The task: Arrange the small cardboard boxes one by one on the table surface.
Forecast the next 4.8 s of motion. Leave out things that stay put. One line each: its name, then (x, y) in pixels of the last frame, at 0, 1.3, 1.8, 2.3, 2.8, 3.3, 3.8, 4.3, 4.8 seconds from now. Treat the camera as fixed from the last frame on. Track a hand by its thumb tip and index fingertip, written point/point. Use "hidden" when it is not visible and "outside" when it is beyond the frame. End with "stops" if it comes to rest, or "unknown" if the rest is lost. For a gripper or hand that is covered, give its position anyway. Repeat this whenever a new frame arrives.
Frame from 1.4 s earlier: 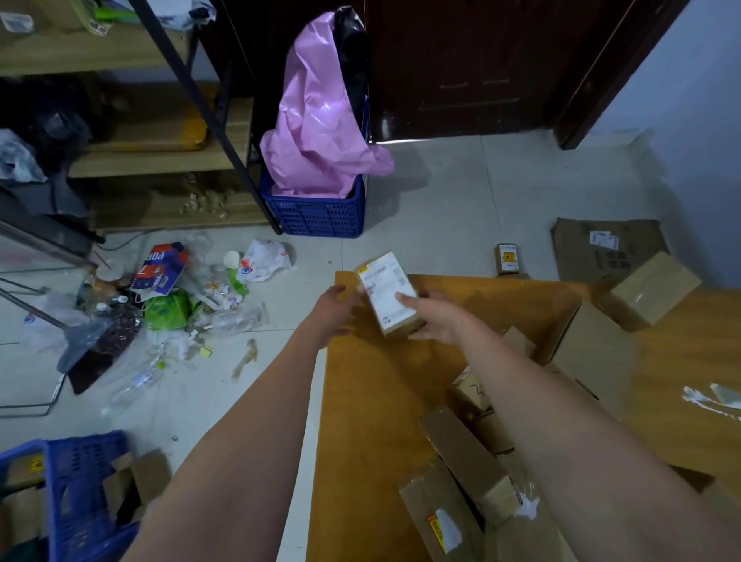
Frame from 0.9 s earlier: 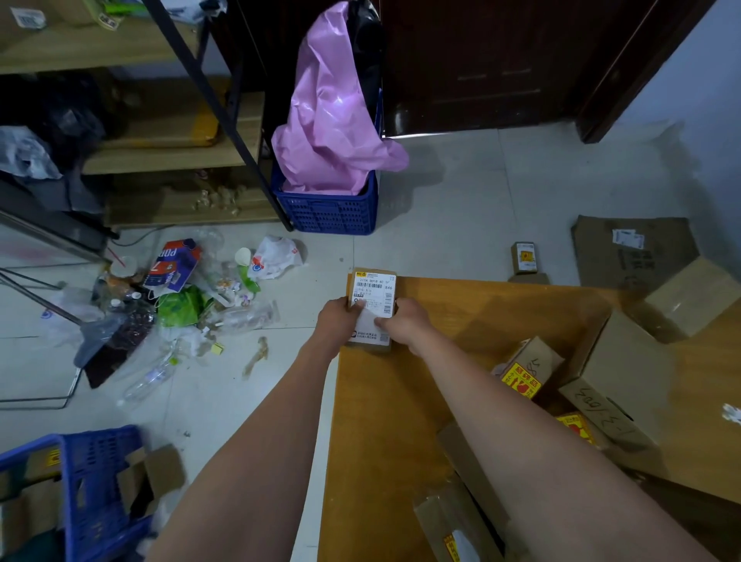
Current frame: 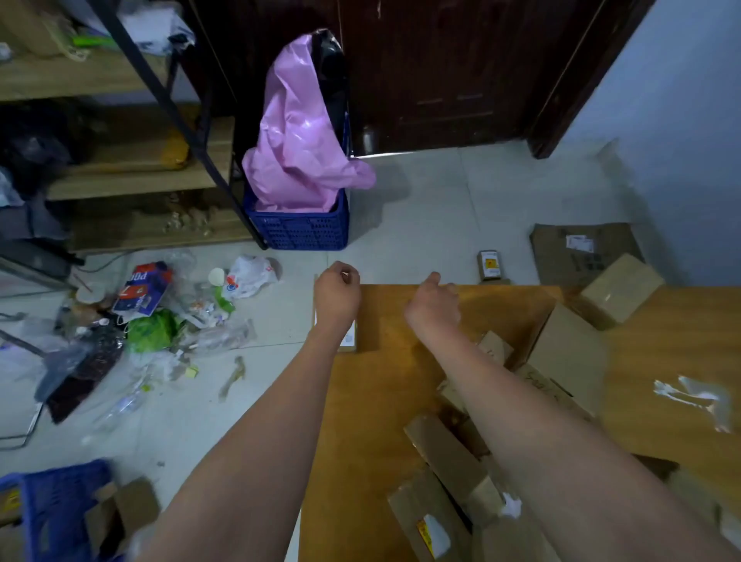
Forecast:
small box with white label and yellow sticker: (477, 369) (457, 321) (428, 314) (400, 314) (391, 316) (381, 314) stops
left hand: (350, 273)/(355, 274) (417, 314)/(402, 313) (403, 289)/(395, 271) (342, 295)/(325, 273) (333, 310)/(322, 309) (332, 310)/(322, 310) (333, 312)/(321, 310) (341, 306)/(315, 287) (456, 313)/(438, 287)
right hand: (418, 305)/(434, 282) (465, 310)/(469, 308) (436, 328)/(439, 329) (397, 315)/(407, 314) (393, 311)/(405, 311) (381, 310)/(396, 308) (379, 309)/(391, 308) (390, 302)/(407, 307) (529, 315)/(533, 302)

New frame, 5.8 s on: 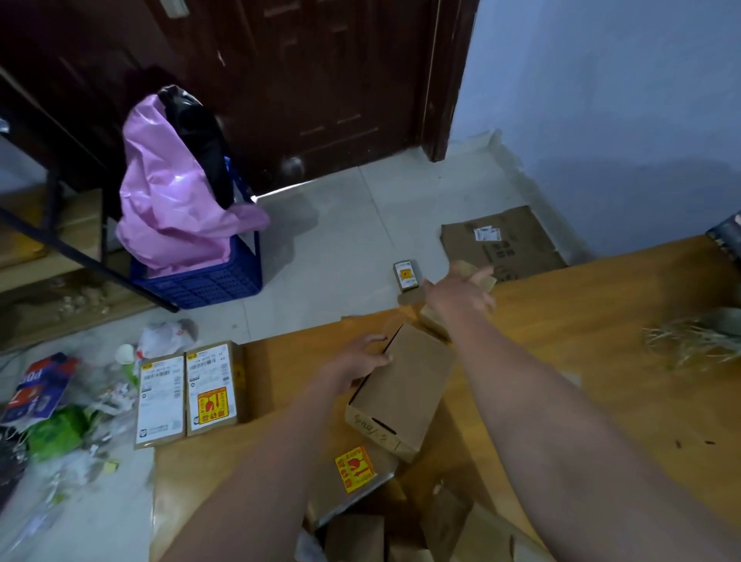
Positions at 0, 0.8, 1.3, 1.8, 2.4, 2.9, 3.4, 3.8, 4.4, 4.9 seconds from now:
small cardboard box with white label: (460, 292) (440, 297) (326, 356) (257, 384) (276, 368) (268, 370) (265, 372) (258, 375) stops
larger cardboard box with handwriting: (401, 389) (467, 409) stops
left hand: (396, 354)/(389, 337) (410, 342)/(414, 340) (297, 338)/(301, 328) (212, 368)/(198, 347) (165, 399)/(148, 390) (171, 394)/(160, 387) (172, 398)/(160, 391) (175, 397)/(154, 387) stops
right hand: (426, 278)/(459, 259) (451, 280)/(438, 289) (344, 329)/(329, 346) (253, 391)/(269, 382) (270, 367)/(288, 357) (267, 369)/(283, 356) (263, 369)/(277, 356) (254, 375)/(260, 366) (249, 380)/(263, 364) (251, 380)/(271, 364)

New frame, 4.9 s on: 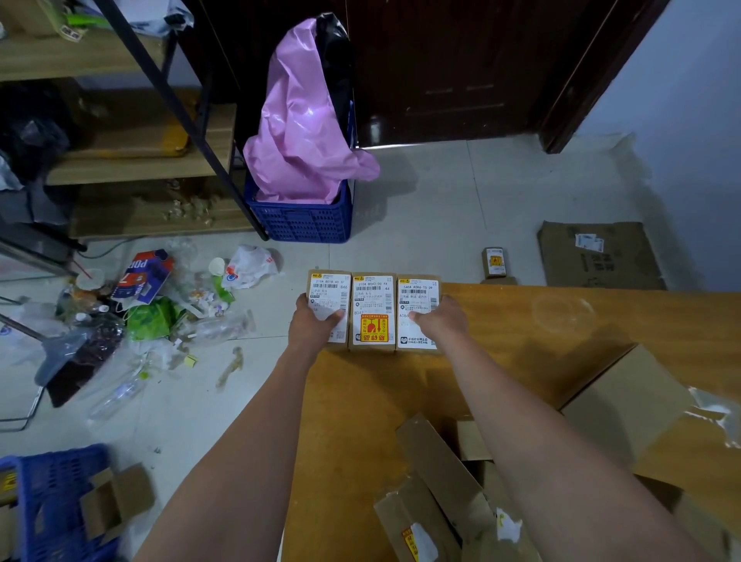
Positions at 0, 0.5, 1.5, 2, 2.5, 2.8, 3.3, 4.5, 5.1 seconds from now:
small cardboard box with white label: (477, 440) (477, 440) (477, 440) (477, 440) (496, 437) (502, 404) (392, 390) (314, 423) (312, 405)
left hand: (340, 312)/(313, 298) (340, 311)/(314, 301) (353, 296)/(357, 289) (452, 387)/(450, 391) (465, 410)/(461, 422) (472, 391)/(462, 366) (359, 414)/(345, 356) (311, 421)/(294, 395) (301, 402)/(295, 384)
right hand: (410, 315)/(426, 306) (409, 313)/(425, 302) (440, 302)/(475, 293) (498, 400)/(505, 397) (503, 413)/(507, 421) (491, 407)/(525, 389) (412, 402)/(423, 343) (328, 422)/(336, 414) (329, 409)/(336, 397)

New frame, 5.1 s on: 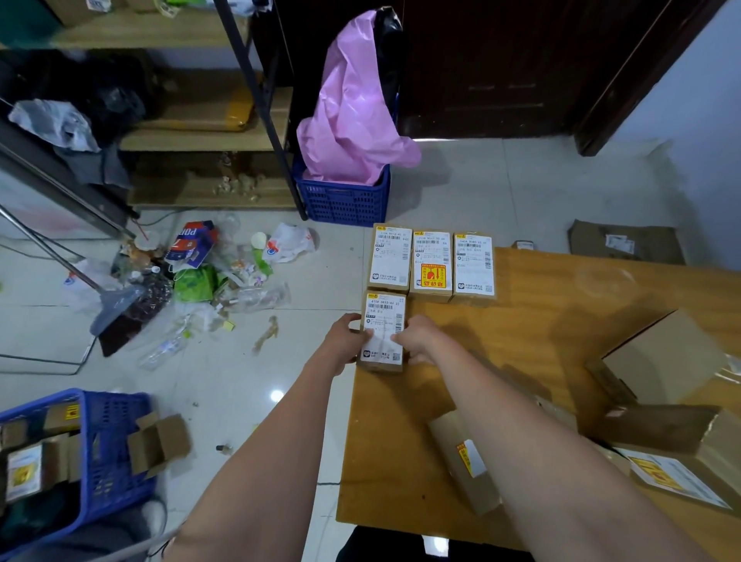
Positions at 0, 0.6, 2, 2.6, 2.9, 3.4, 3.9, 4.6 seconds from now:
small cardboard box with white label: (383, 330) (385, 326) (398, 341) (398, 341) (398, 341) (398, 341) (387, 328) (384, 326)
small box with white label and yellow sticker: hidden hidden (494, 353) (456, 330) (454, 326) (443, 317) (441, 335) (437, 336)
left hand: (370, 331)/(362, 319) (373, 327)/(364, 315) (471, 325)/(467, 332) (452, 329)/(456, 323) (450, 322)/(439, 312) (436, 322)/(421, 314) (378, 308)/(355, 294) (375, 320)/(372, 319)
right hand: (393, 341)/(396, 334) (395, 336)/(397, 331) (476, 330)/(496, 327) (460, 330)/(464, 327) (454, 337)/(452, 330) (449, 316)/(468, 305) (440, 335)/(456, 329) (441, 331)/(458, 329)

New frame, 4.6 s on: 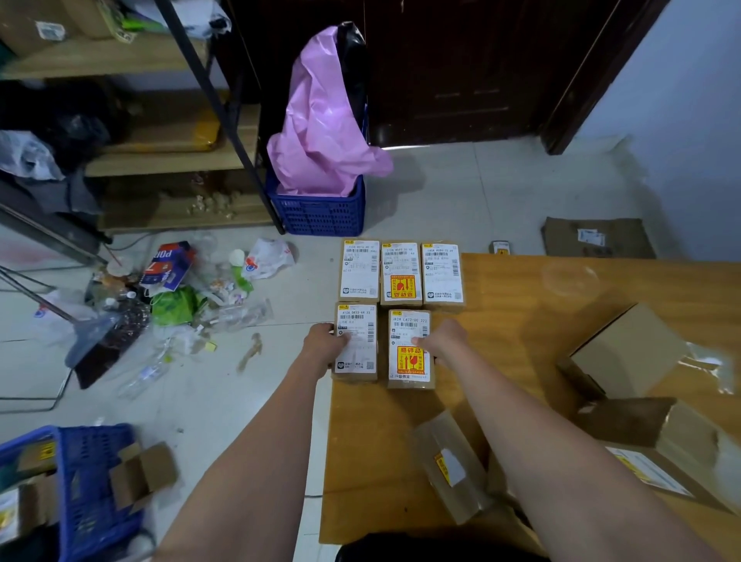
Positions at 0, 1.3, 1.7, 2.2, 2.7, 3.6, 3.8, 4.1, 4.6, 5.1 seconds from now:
small cardboard box with white label: (452, 466) (452, 466) (452, 466) (451, 469) (455, 450) (477, 387) (477, 377) (469, 365) (450, 353) (450, 347)
left hand: (347, 335)/(345, 334) (368, 319)/(369, 314) (412, 393)/(411, 386) (422, 436)/(412, 424) (441, 403)/(434, 413) (474, 400)/(464, 391) (472, 388)/(461, 379) (430, 356)/(424, 352) (365, 345)/(340, 322) (357, 337)/(341, 328)
right hand: (413, 341)/(430, 338) (420, 332)/(443, 323) (444, 401)/(451, 394) (437, 436)/(445, 423) (461, 395)/(473, 403) (486, 397)/(489, 395) (475, 382)/(479, 385) (464, 373)/(471, 367) (445, 359)/(458, 356) (447, 350)/(462, 347)

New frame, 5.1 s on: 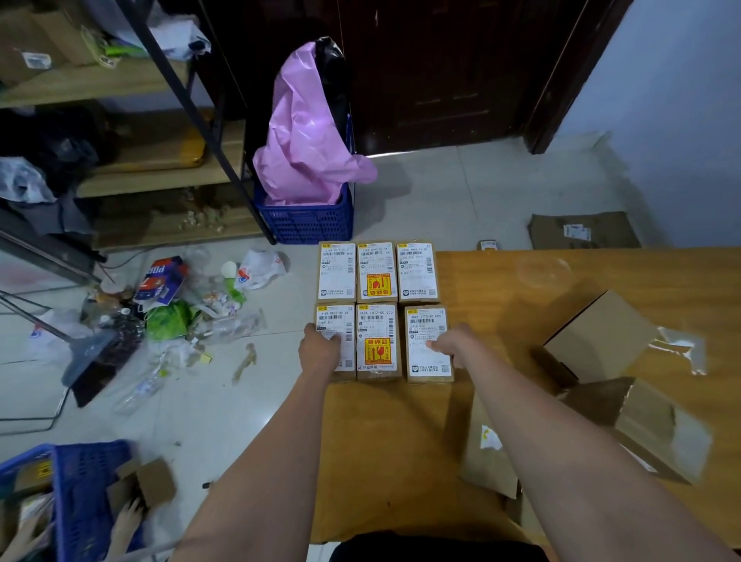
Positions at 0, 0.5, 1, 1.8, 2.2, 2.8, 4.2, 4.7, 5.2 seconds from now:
small cardboard box with torn label: (490, 444) (490, 444) (490, 444) (490, 444) (490, 444) (496, 448) (497, 394) (477, 395) (472, 394)
left hand: (334, 336)/(320, 330) (333, 338)/(323, 333) (334, 338)/(322, 333) (351, 313)/(341, 307) (430, 354)/(433, 359) (478, 408)/(458, 405) (503, 364)/(485, 377) (482, 369)/(465, 377) (475, 369)/(462, 379)
right hand: (423, 346)/(440, 343) (424, 345)/(434, 342) (417, 345)/(428, 343) (443, 334)/(459, 332) (493, 361)/(507, 352) (493, 403)/(493, 404) (514, 347)/(528, 357) (536, 426)/(536, 422) (525, 455)/(540, 445)

